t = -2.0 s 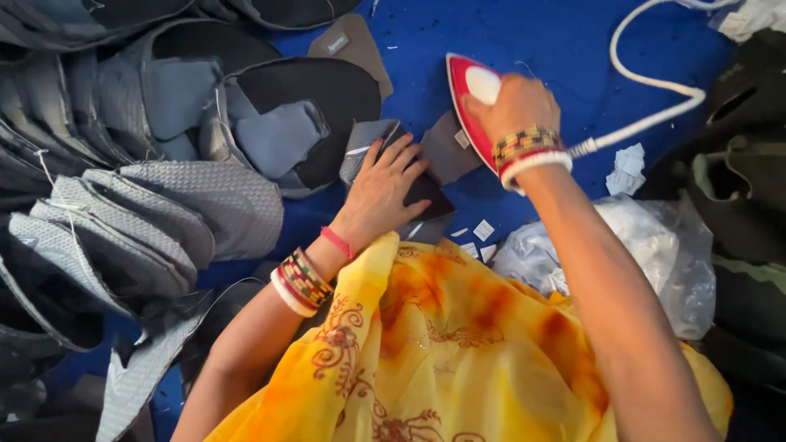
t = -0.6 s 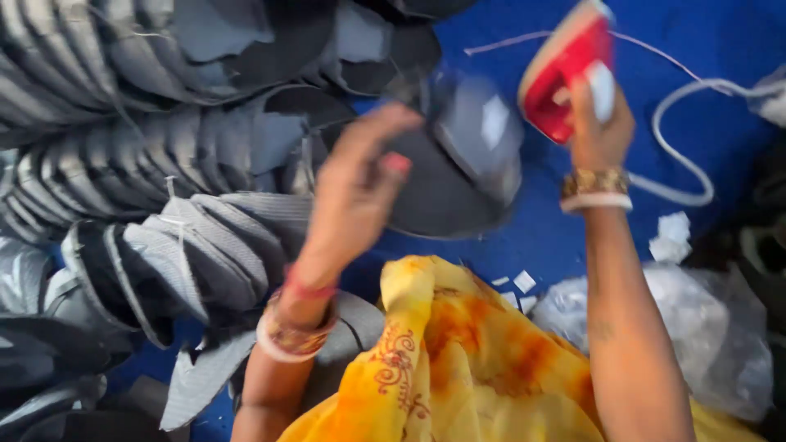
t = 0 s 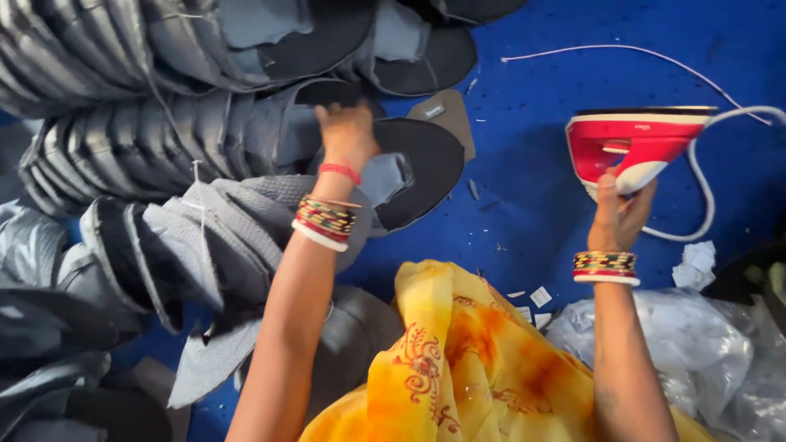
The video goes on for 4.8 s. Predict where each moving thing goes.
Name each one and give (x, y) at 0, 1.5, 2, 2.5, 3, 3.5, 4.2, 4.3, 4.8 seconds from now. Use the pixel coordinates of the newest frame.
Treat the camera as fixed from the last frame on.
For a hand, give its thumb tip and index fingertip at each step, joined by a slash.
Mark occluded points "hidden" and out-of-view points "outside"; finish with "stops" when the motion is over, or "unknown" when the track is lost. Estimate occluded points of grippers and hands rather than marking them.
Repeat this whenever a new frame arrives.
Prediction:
red and white electric iron: (629, 147) (643, 129) (643, 129) (643, 129) (643, 129) (632, 132) (550, 151) (526, 184) (525, 179)
grey and black shoe upper: (403, 172) (485, 214) (476, 219) (471, 219) (470, 219) (471, 224) (463, 220) stops
small white label: hidden hidden (620, 219) (532, 180) (531, 173) (527, 179) (524, 177) hidden hidden
left hand: (375, 141)/(364, 103) (500, 236)/(522, 199) (504, 238)/(520, 199) (504, 234)/(525, 182) (506, 226)/(523, 176) (503, 229)/(523, 183) (485, 238)/(497, 209) (483, 238)/(496, 208) (480, 236)/(489, 209)
right hand: (613, 175)/(633, 161) (723, 265)/(724, 253) (635, 226)/(632, 216) (539, 177)/(538, 171) (545, 177)/(554, 170) (625, 145)/(635, 135) (523, 142)/(557, 144) (510, 160)/(546, 162) (504, 165)/(539, 164)

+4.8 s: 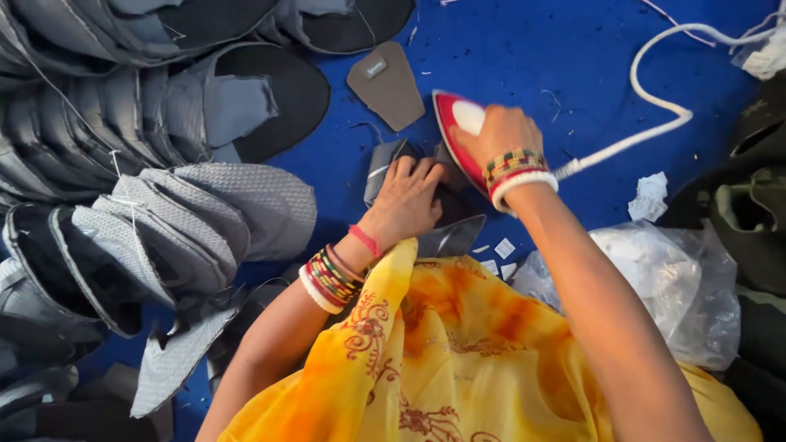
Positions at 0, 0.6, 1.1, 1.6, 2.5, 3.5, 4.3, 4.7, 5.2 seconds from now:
red and white electric iron: (476, 142) (499, 55) (572, 91) (594, 92) (594, 92) (594, 92) (574, 104) (530, 116) (502, 123)
grey and black shoe upper: (260, 206) (260, 206) (260, 206) (313, 206) (439, 174) (432, 176) (433, 177) (428, 177) (420, 180)
left hand: (437, 207)/(443, 178) (386, 176)/(406, 148) (331, 213)/(289, 141) (211, 205)/(183, 128) (473, 185)/(490, 161) (467, 183)/(493, 142) (471, 184)/(497, 140) (464, 192)/(468, 171) (460, 195)/(459, 182)
right hand: (452, 130)/(488, 125) (480, 57)/(521, 53) (560, 109)/(579, 94) (586, 174)/(603, 174) (546, 199)/(545, 188) (509, 133)/(516, 133) (556, 89)/(587, 99) (506, 102)/(546, 101) (479, 112)/(518, 110)

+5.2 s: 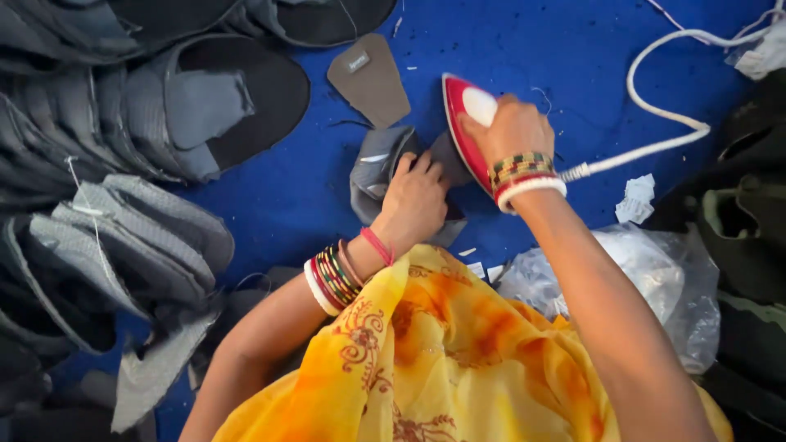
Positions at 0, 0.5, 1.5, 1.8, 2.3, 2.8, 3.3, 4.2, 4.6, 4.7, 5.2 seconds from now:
red and white electric iron: (484, 130) (483, 152) (591, 97) (603, 84) stops
grey and black shoe upper: (179, 219) (179, 219) (154, 216) (272, 196) (406, 167) (438, 166) (391, 166) (704, 47) (708, 60) stops
grey and black shoe upper: hidden hidden hidden hidden (194, 229) (194, 229) (194, 229) (196, 205) (301, 180) (358, 152) (379, 174)
left hand: (442, 202)/(441, 188) (454, 218)/(437, 186) (196, 235)/(132, 186) (210, 203)/(191, 172) (396, 166)/(402, 104) (461, 196)/(492, 165) (392, 180)/(401, 138) (201, 246)/(156, 201) (234, 158)/(233, 141) (262, 140)/(263, 133) (344, 145)/(343, 94)
right hand: (461, 118)/(501, 117) (457, 143)/(495, 142) (639, 122)/(622, 92) (632, 155)/(634, 158) (408, 217)/(444, 153) (519, 172)/(512, 156) (424, 246)/(432, 215) (685, 115)/(684, 98) (675, 163)/(677, 159) (552, 200)/(552, 189) (407, 229)/(412, 166)

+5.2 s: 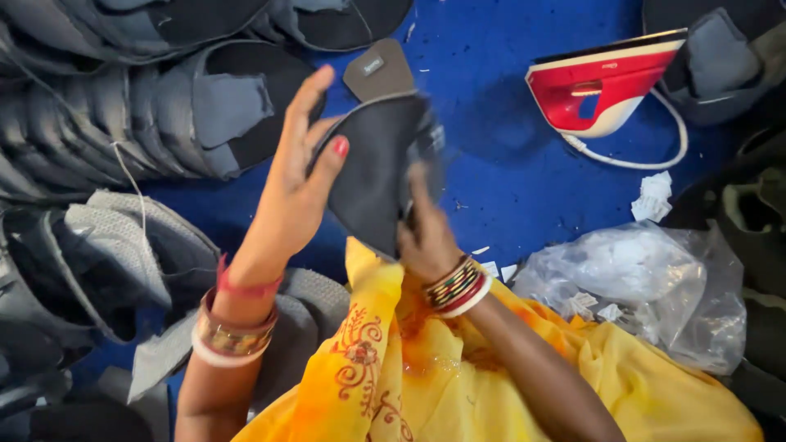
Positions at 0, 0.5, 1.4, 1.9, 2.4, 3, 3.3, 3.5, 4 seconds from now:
red and white electric iron: (602, 86) (602, 86) (602, 86) (602, 86) (602, 86) (596, 101) (535, 108) (486, 134) (470, 139)
grey and black shoe upper: (378, 174) (424, 176) (418, 183) (404, 184) (405, 186) (405, 193) (401, 192) (400, 195) (399, 187)
small white label: hidden hidden (638, 183) (457, 140) (459, 135) (455, 140) (453, 141) (448, 144) hidden
left hand: (344, 144)/(343, 93) (426, 193)/(454, 170) (426, 198)/(445, 168) (427, 198)/(438, 160) (436, 189)/(451, 138) (435, 191)/(449, 146) (432, 191)/(446, 146) (432, 194)/(444, 148) (428, 199)/(431, 174)
right hand: (407, 230)/(412, 167) (584, 196)/(578, 175) (636, 190)/(649, 181) (462, 142)/(464, 137) (463, 135)/(470, 133) (576, 117)/(609, 109) (512, 95)/(549, 95) (457, 128)/(495, 116) (438, 130)/(473, 126)

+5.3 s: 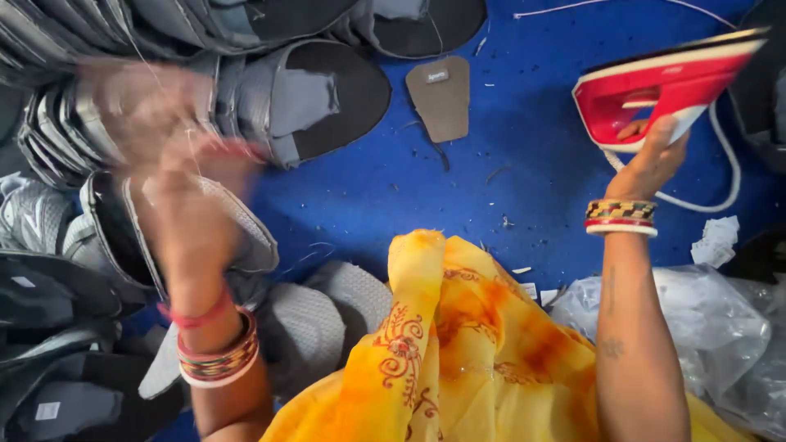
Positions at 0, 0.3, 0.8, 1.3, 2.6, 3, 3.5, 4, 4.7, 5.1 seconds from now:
red and white electric iron: (653, 98) (652, 111) (665, 111) (665, 111) (665, 111) (665, 111) (665, 111) (656, 95) (562, 127) (535, 143)
grey and black shoe upper: (215, 233) (209, 237) (423, 184) (456, 206) (482, 195) (475, 195) (470, 192) (473, 197) (465, 197) (461, 199)
small white label: hidden hidden hidden hidden (673, 340) (565, 198) (534, 150) (538, 155) (531, 153) hidden
left hand: (243, 179)/(220, 129) (281, 246)/(220, 191) (347, 149)/(347, 135) (449, 188)/(471, 133) (491, 206)/(524, 184) (492, 208)/(515, 184) (498, 205)/(526, 151) (504, 213)/(531, 157) (493, 216)/(497, 201) (496, 216)/(497, 205)
right hand: (671, 118)/(656, 103) (657, 147)/(654, 126) (600, 233)/(614, 226) (459, 240)/(469, 184) (686, 343)/(688, 334) (570, 196)/(555, 189) (537, 143)/(541, 134) (631, 126)/(668, 113) (536, 115)/(577, 112) (515, 131)/(556, 127)

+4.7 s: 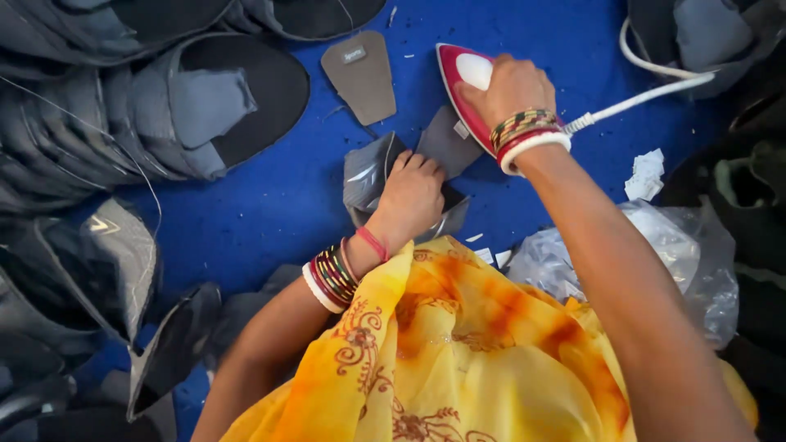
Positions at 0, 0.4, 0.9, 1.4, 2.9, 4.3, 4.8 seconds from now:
red and white electric iron: (484, 98) (461, 118) (468, 128) (562, 60) stops
grey and black shoe upper: (405, 184) (402, 186) (400, 186) outside hidden hidden hidden
grey and black shoe upper: (108, 268) (108, 268) (108, 268) (108, 268) (424, 174) (401, 175) (399, 175)
left hand: (437, 197)/(439, 182) (440, 197)/(439, 186) (458, 214)/(444, 182) (145, 202)/(115, 193) (437, 194)/(462, 177) (433, 169)/(456, 139) (438, 162)/(452, 125)
right hand: (459, 90)/(497, 80) (441, 109)/(480, 99) (445, 118)/(483, 106) (562, 65)/(575, 48) (515, 173)/(509, 156) (472, 129)/(473, 122) (491, 125)/(507, 118)

